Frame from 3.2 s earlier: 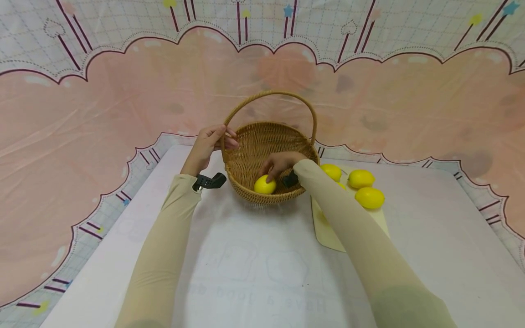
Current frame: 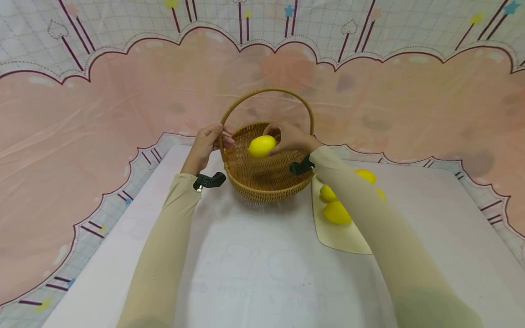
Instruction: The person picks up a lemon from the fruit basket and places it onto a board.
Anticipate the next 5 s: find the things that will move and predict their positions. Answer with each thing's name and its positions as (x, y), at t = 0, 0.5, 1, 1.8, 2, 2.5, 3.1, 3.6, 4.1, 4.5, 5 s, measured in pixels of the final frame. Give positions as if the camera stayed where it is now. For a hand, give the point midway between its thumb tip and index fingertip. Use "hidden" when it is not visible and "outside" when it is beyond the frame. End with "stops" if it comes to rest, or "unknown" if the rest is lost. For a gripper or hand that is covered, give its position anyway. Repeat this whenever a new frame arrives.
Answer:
yellow lemon: (262, 147) (281, 151) (315, 168) (367, 198) (374, 204) (375, 216) stops
right hand: (260, 147) (280, 151) (314, 168) (365, 198) (371, 204) (371, 216) stops

